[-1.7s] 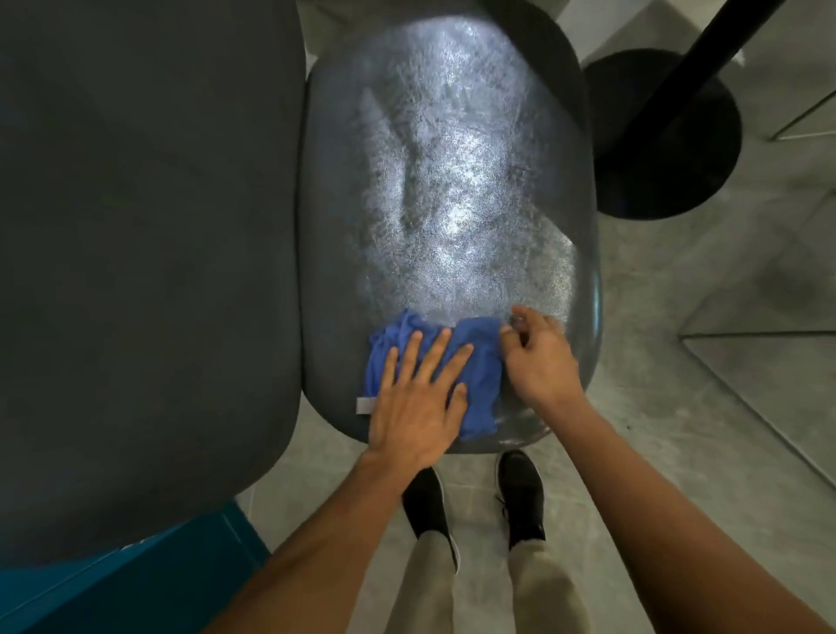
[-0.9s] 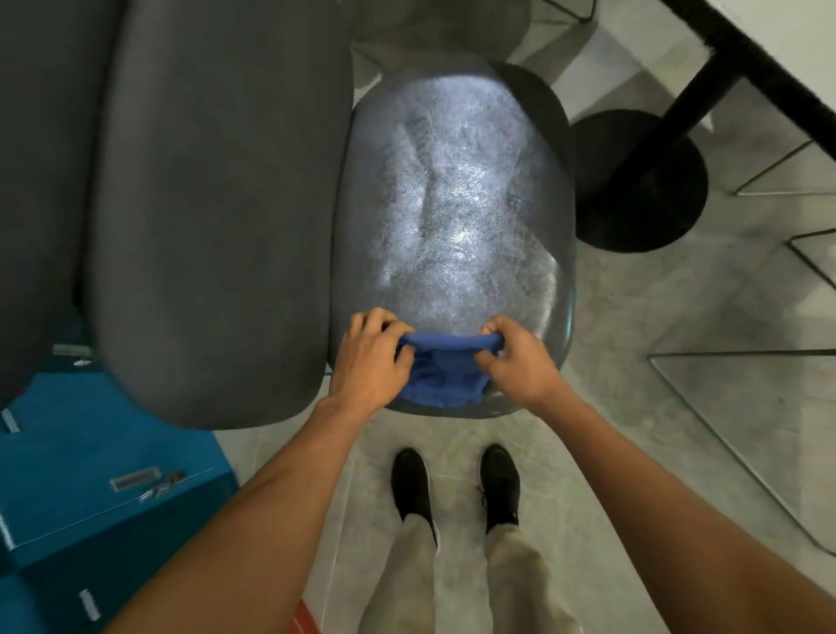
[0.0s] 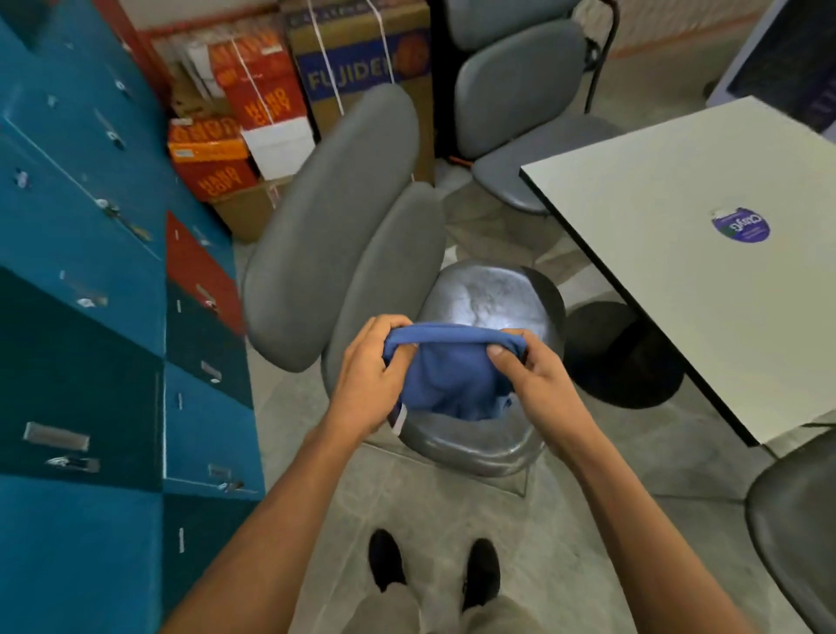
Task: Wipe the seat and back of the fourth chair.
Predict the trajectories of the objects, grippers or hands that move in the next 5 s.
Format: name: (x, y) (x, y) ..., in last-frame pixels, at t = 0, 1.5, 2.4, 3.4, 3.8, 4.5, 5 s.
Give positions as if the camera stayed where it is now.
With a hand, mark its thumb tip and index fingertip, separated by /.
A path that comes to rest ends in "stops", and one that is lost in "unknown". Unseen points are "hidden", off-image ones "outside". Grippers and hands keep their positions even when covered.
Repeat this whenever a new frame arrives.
blue cloth: (452, 370) (286, 259) (291, 230) (279, 351) (334, 309) (321, 240) (337, 148)
left hand: (405, 342)/(413, 332) (266, 229)/(276, 220) (319, 156)/(324, 136) (305, 171)/(307, 154) (301, 175)/(301, 156) (300, 181)/(303, 161) (330, 139)/(328, 139)
right hand: (490, 346)/(487, 346) (253, 247)/(314, 227) (270, 202)/(310, 229) (295, 303)/(306, 311) (333, 276)/(340, 290) (310, 226)/(316, 234) (322, 146)/(345, 156)

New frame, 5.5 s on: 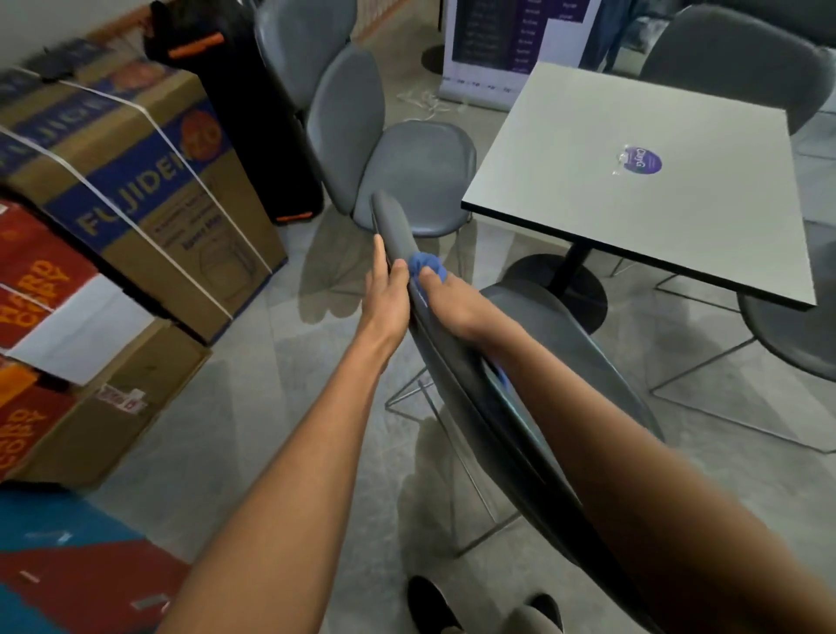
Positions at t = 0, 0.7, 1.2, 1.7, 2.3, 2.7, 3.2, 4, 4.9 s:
blue cloth: (427, 271) (435, 291) (397, 242) (417, 258) (431, 285) (419, 253) (453, 333) (520, 415) (564, 493)
left hand: (404, 257)/(376, 233) (389, 263)/(375, 248) (388, 253)/(423, 249) (398, 232)/(367, 228) (393, 218)/(362, 205) (393, 217)/(363, 205) (397, 220)/(363, 209) (458, 325)/(421, 288) (558, 449)/(523, 400)
right hand: (427, 270)/(426, 293) (414, 249)/(403, 264) (387, 250)/(388, 249) (414, 229)/(410, 238) (435, 276)/(429, 284) (416, 231)/(405, 239) (444, 300)/(431, 302) (535, 414)/(505, 398) (548, 447)/(521, 440)

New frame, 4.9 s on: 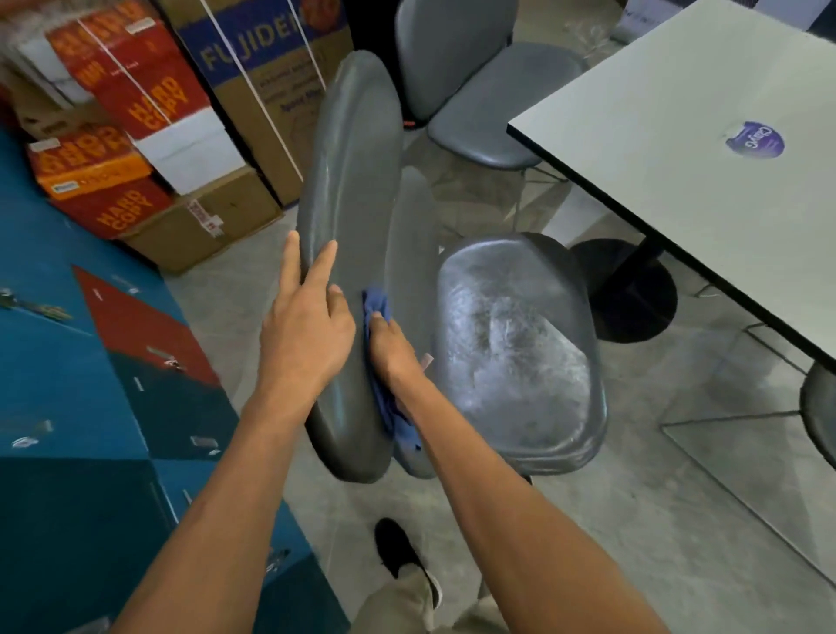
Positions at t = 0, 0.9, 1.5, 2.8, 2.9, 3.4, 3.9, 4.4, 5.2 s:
blue cloth: (383, 366) (527, 394) (559, 394) (403, 378) (399, 361) (411, 398) (423, 417) (427, 424) (411, 370)
left hand: (333, 282)/(328, 235) (541, 408)/(491, 381) (566, 403)/(543, 390) (408, 376)/(393, 360) (406, 359)/(390, 343) (412, 413)/(398, 380) (428, 429)/(408, 400) (435, 427)/(422, 395) (426, 349)/(416, 339)
right hand: (377, 315)/(379, 314) (522, 368)/(493, 385) (546, 374)/(555, 401) (411, 309)/(389, 280) (410, 305)/(388, 280) (406, 293)/(389, 275) stops

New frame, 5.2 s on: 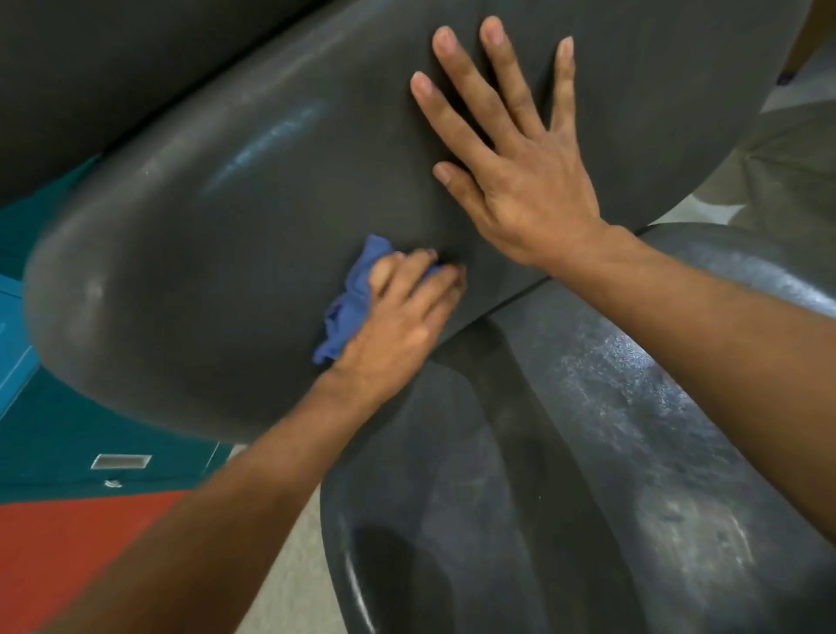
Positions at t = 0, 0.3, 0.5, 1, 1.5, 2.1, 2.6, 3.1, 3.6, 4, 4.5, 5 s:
blue cloth: (366, 294) (313, 358) (354, 231) (351, 260) (333, 378) (443, 322) (438, 126) (422, 74) outside (476, 25) (517, 27) outside
left hand: (423, 296)/(434, 271) (337, 381)/(358, 358) (400, 227)/(422, 224) (392, 277)/(415, 257) (353, 410)/(383, 385) (401, 271)/(406, 221) (283, 149)/(298, 81) (298, 113)/(307, 71) (294, 169)/(326, 138) (307, 168)/(339, 143) (318, 169)/(349, 144) (380, 119)/(399, 53)
right hand: (449, 150)/(438, 74) (454, 151)/(440, 77) (454, 149)/(441, 75) (460, 152)/(441, 74) (492, 188)/(449, 105) (432, 282)/(429, 273) (452, 149)/(465, 103) (405, 114)/(414, 41) (512, 3)/outside (457, 51)/outside (457, 56)/(473, 21) outside

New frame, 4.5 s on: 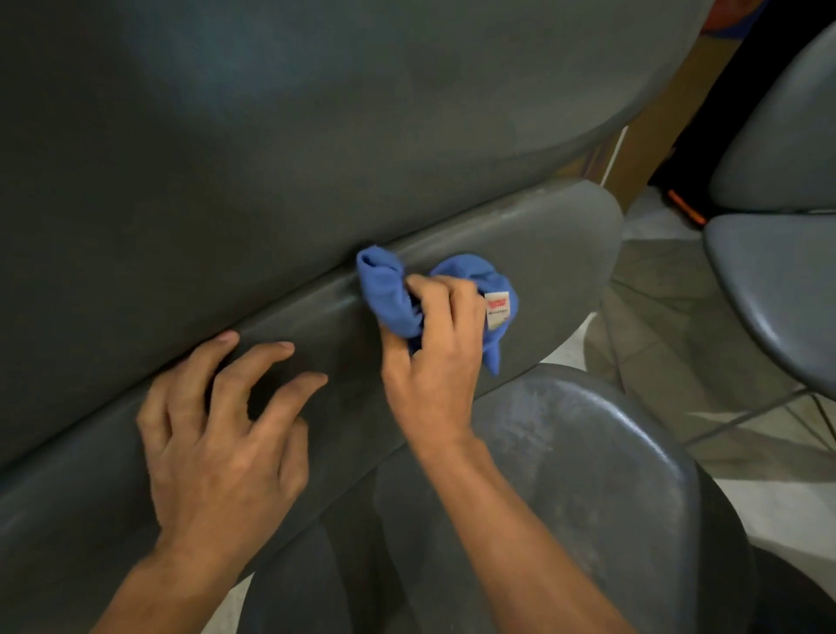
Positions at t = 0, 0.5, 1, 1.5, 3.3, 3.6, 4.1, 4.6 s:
blue cloth: (438, 298) (583, 241) (608, 250) (604, 282) (476, 386) (543, 357) (504, 373) (482, 380)
left hand: (276, 398)/(303, 372) (331, 352)/(350, 308) (444, 291)/(471, 227) (447, 284)/(477, 226) (332, 412)/(353, 356) (338, 415)/(359, 356) (341, 415)/(357, 360) (346, 415)/(368, 363)
right hand: (394, 311)/(406, 286) (589, 216)/(590, 230) (641, 228)/(637, 241) (640, 250)/(639, 263) (500, 364)/(502, 371) (577, 328)/(564, 332) (531, 352)/(519, 347) (503, 358)/(494, 357)

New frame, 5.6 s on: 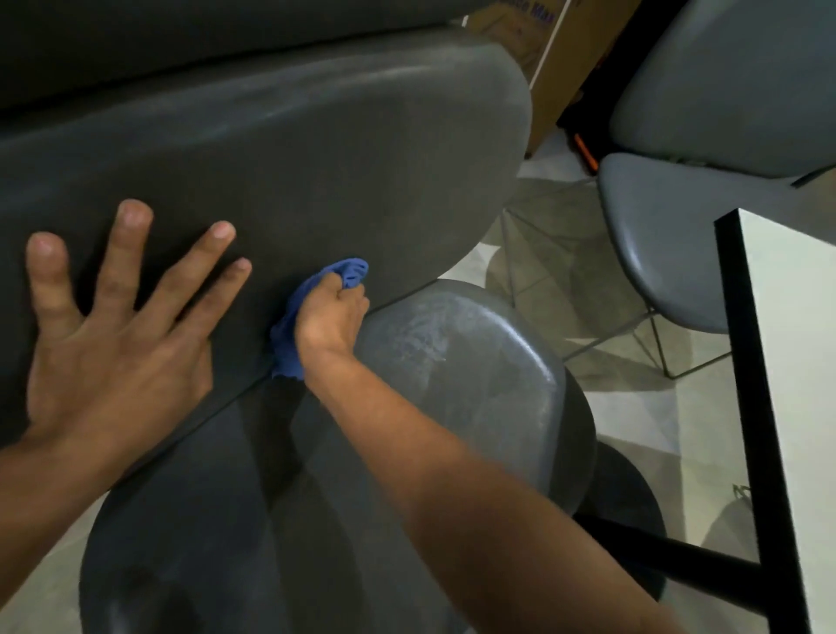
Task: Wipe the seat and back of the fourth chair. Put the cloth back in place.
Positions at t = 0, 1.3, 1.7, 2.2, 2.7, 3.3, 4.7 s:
blue cloth: (311, 309) outside hidden hidden hidden hidden hidden
left hand: (200, 322)/(225, 265) outside unknown
right hand: (339, 280)/(341, 290) outside unknown

